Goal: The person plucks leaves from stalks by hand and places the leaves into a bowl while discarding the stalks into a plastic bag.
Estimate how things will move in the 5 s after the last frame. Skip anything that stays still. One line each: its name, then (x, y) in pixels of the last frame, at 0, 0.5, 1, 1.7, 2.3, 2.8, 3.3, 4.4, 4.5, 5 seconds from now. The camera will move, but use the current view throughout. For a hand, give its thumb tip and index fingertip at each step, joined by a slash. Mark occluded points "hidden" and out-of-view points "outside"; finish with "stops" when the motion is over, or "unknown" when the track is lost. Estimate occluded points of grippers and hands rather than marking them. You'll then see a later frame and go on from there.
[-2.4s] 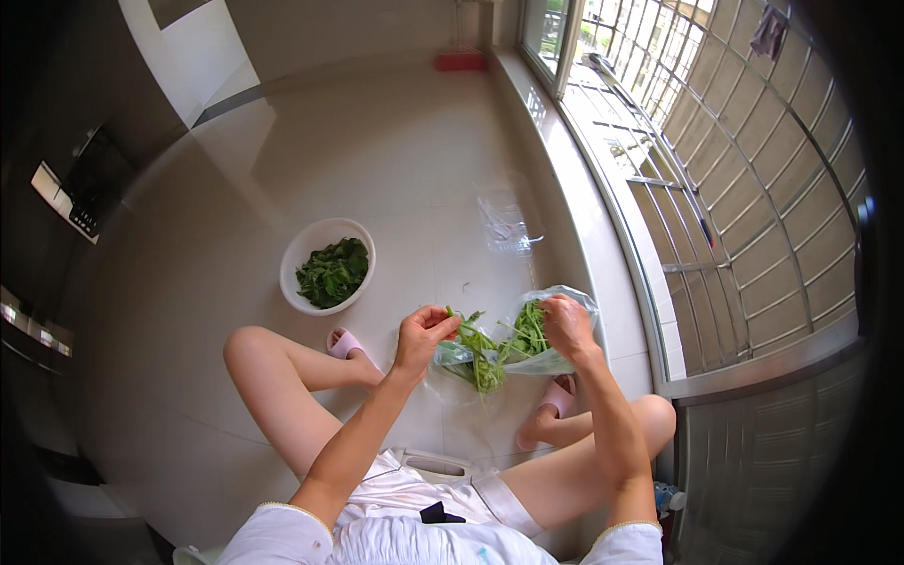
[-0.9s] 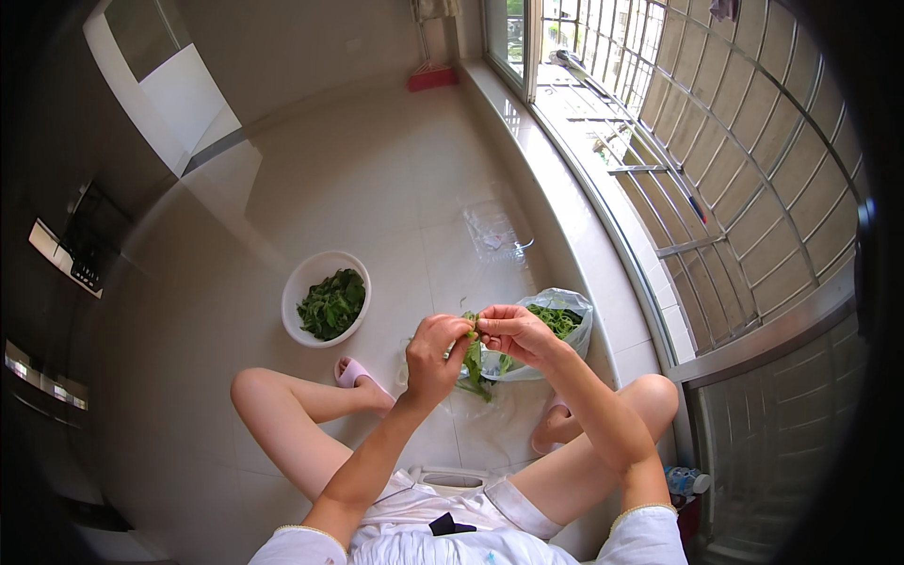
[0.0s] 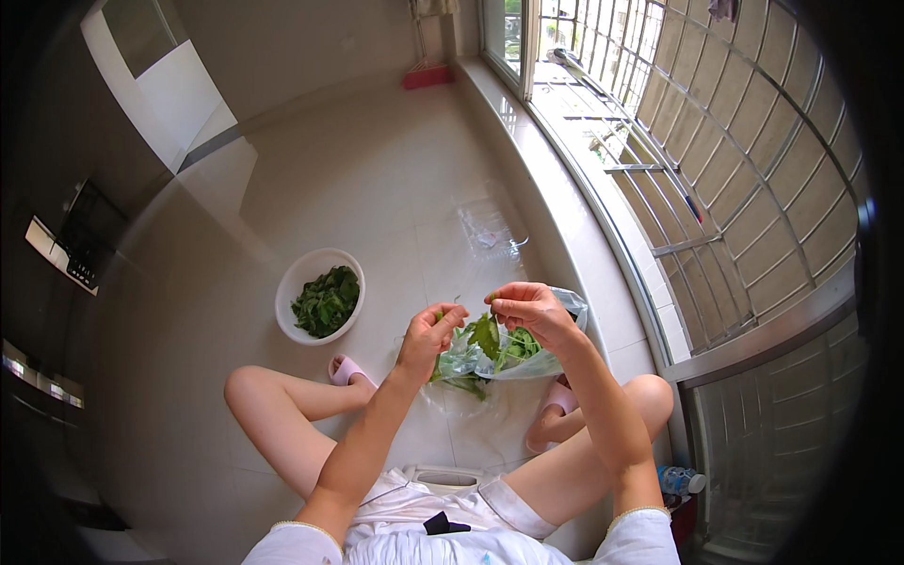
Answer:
leafy green vegetable stalk: (480, 325) (472, 341) (474, 344) (458, 341) (447, 341) (457, 344) (459, 343) (441, 338) (447, 337) (469, 348)
left hand: (461, 312)/(464, 315) (474, 350)/(473, 345) (474, 348)/(473, 342) (453, 327)/(456, 326) (437, 325)/(436, 324) (444, 335)/(441, 335) (444, 336)/(441, 335) (429, 330)/(424, 330) (435, 331)/(431, 331) (462, 340)/(459, 337)
right hand: (498, 303)/(490, 302) (489, 331)/(488, 334) (485, 335)/(488, 341) (488, 344)/(492, 349) (493, 331)/(491, 326) (478, 335)/(475, 338) (477, 333)/(477, 334) (517, 319)/(511, 313) (534, 317)/(529, 312) (476, 338)/(474, 332)

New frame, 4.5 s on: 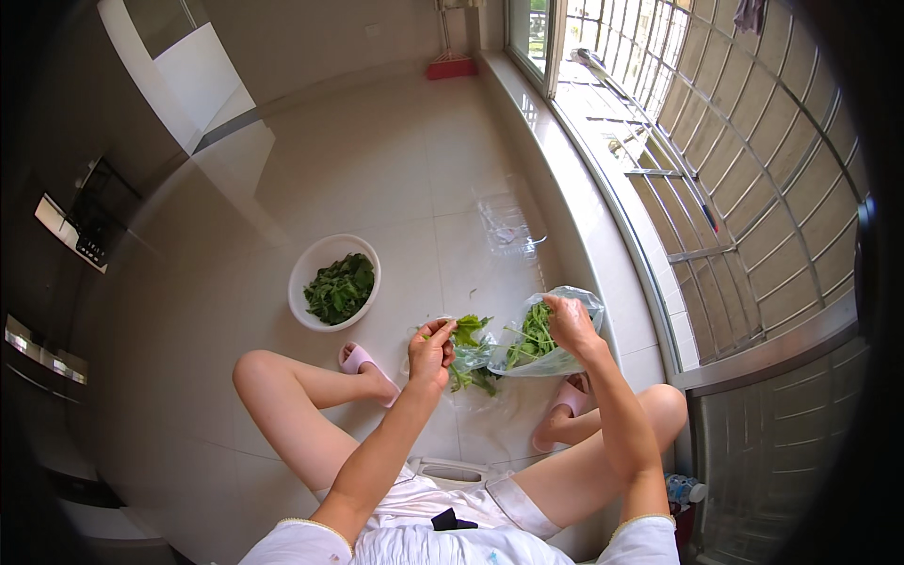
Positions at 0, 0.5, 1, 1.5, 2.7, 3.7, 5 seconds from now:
leafy green vegetable stalk: (463, 331) (486, 342) (479, 338) (484, 337) (481, 328) (532, 296) (506, 333)
left hand: (452, 324)/(447, 323) (479, 335)/(476, 331) (472, 331)/(467, 327) (479, 334)/(478, 330) (461, 324)/(460, 321) (532, 300)/(535, 295) (502, 324)/(501, 321)
right hand: (550, 315)/(545, 311) (493, 333)/(491, 327) (499, 332)/(495, 329) (493, 330)/(493, 336) (496, 326)/(495, 333) (549, 299)/(544, 301) (529, 326)/(527, 324)

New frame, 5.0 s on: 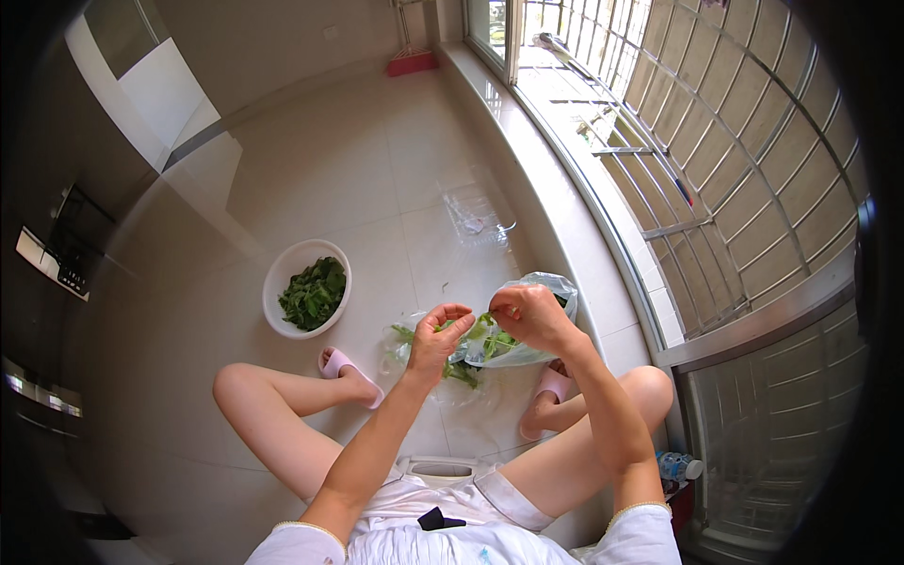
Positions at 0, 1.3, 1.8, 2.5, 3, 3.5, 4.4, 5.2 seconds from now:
leafy green vegetable stalk: (477, 325) (471, 332) (442, 323) (437, 325) (456, 331) (459, 340) (357, 345) (469, 343)
left hand: (472, 316)/(472, 313) (465, 327)/(469, 327) (434, 322)/(438, 323) (429, 323)/(433, 324) (448, 328)/(450, 329) (452, 335)/(449, 338) (327, 306)/(333, 310) (439, 304)/(464, 305)
right hand: (500, 317)/(498, 314) (476, 323)/(479, 329) (467, 332)/(469, 335) (475, 303)/(474, 307) (476, 315)/(473, 310) (470, 317)/(468, 322) (524, 289)/(521, 290) (501, 309)/(506, 306)

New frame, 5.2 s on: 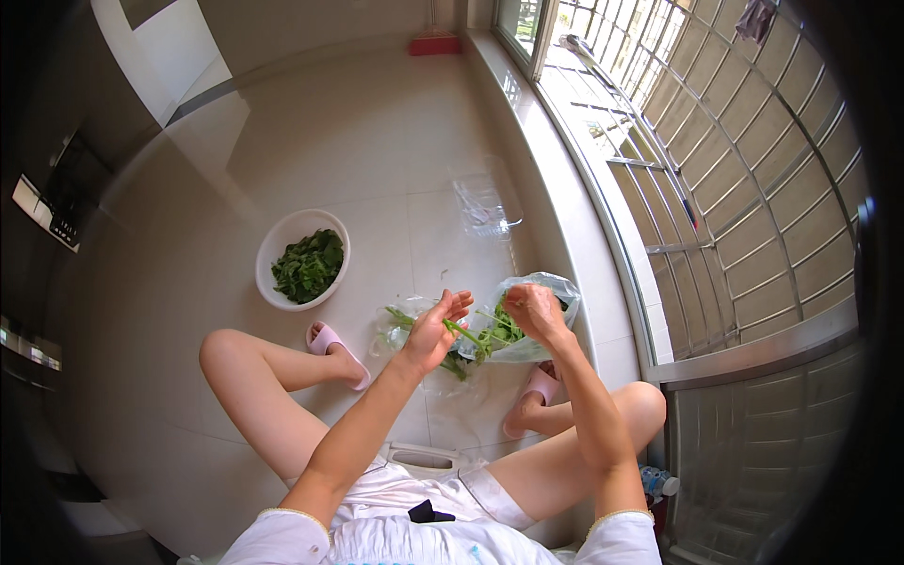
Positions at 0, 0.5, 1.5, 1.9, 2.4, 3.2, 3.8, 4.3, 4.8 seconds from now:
leafy green vegetable stalk: (469, 335) (484, 334) (564, 282) (586, 282) (474, 311) (467, 308) (461, 296) (437, 294) (430, 300)
left hand: (444, 292)/(468, 295) (465, 314)/(467, 315) (458, 331)/(457, 336) (500, 306)/(493, 302) (465, 307)/(474, 299) (463, 310)/(462, 307) (460, 295)/(464, 292) (446, 292)/(448, 287) (428, 304)/(428, 300)
right hand: (504, 304)/(510, 302) (489, 329)/(487, 323) (588, 244)/(581, 244) (610, 251)/(604, 247) (492, 275)/(491, 278) (480, 307)/(474, 302) (471, 281)/(469, 285) (561, 203)/(557, 199) (364, 211)/(363, 203)

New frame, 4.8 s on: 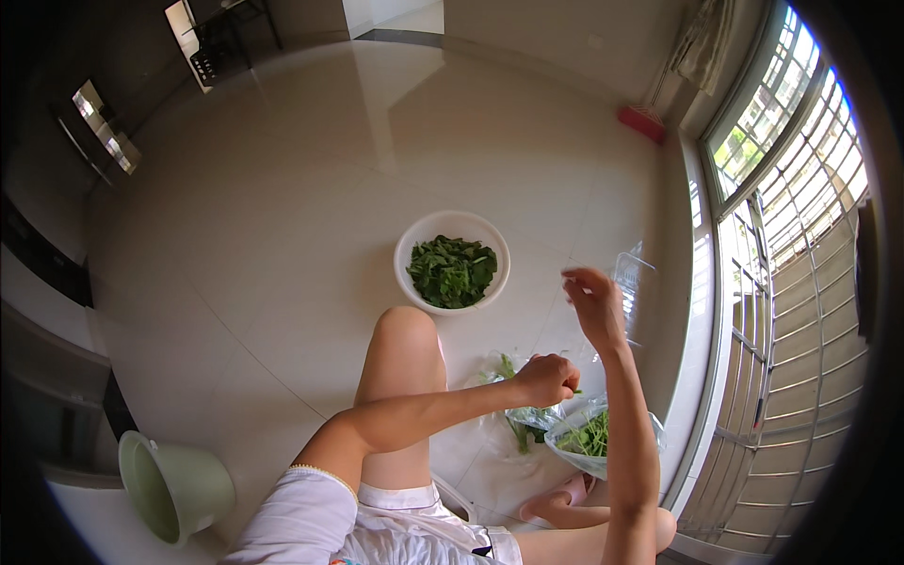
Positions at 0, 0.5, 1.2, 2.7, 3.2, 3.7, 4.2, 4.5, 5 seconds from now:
leafy green vegetable stalk: (569, 391) (600, 409) (607, 425) (598, 405) (602, 402) (600, 407) (597, 383) (591, 385) (591, 418)
left hand: (566, 394)/(567, 390) (590, 409)/(592, 404) (604, 419)/(606, 414) (603, 394)/(606, 392) (603, 398)/(604, 393) (606, 398)/(605, 390) (593, 358)/(597, 355) (589, 361)/(593, 357) (600, 402)/(600, 392)
right hand: (572, 287)/(573, 276) (611, 405)/(606, 407) (621, 420)/(616, 418) (609, 405)/(604, 402) (605, 402)/(604, 402) (608, 403)/(606, 401) (661, 407)/(658, 406) (635, 438)/(632, 435) (620, 410)/(620, 404)

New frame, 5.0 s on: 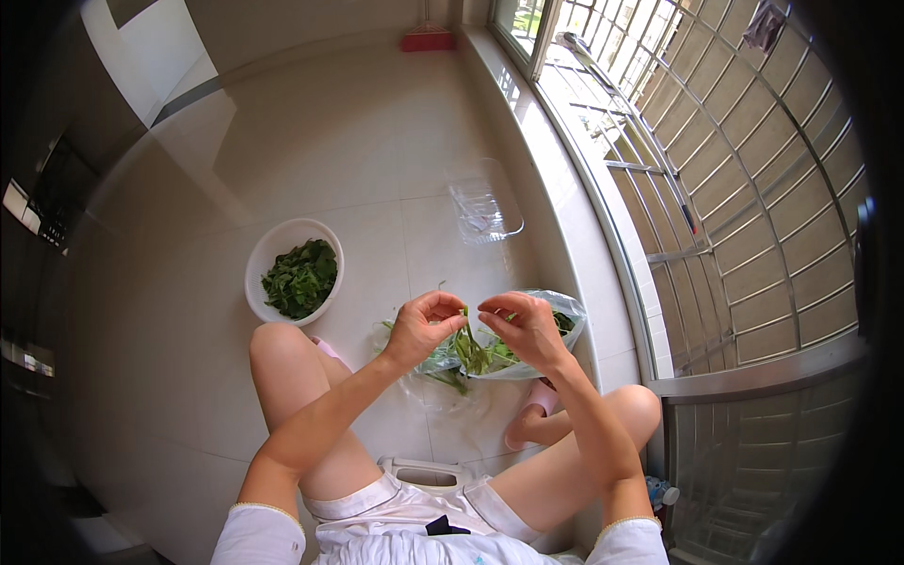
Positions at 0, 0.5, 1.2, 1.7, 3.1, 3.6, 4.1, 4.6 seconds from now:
leafy green vegetable stalk: (468, 339) (472, 341) (451, 326) (441, 309) (482, 340) (475, 333) (480, 335) (509, 300)
left hand: (464, 319)/(460, 309) (469, 336)/(469, 326) (452, 304)/(458, 299) (429, 283)/(432, 274) (463, 323)/(466, 321) (460, 323)/(462, 322) (459, 331)/(464, 328) (458, 337)/(461, 334)
right hand: (488, 316)/(487, 309) (485, 324)/(487, 330) (475, 324)/(478, 332) (536, 323)/(534, 320) (482, 316)/(478, 316) (480, 316)/(476, 313) (489, 306)/(483, 302) (523, 282)/(518, 277)

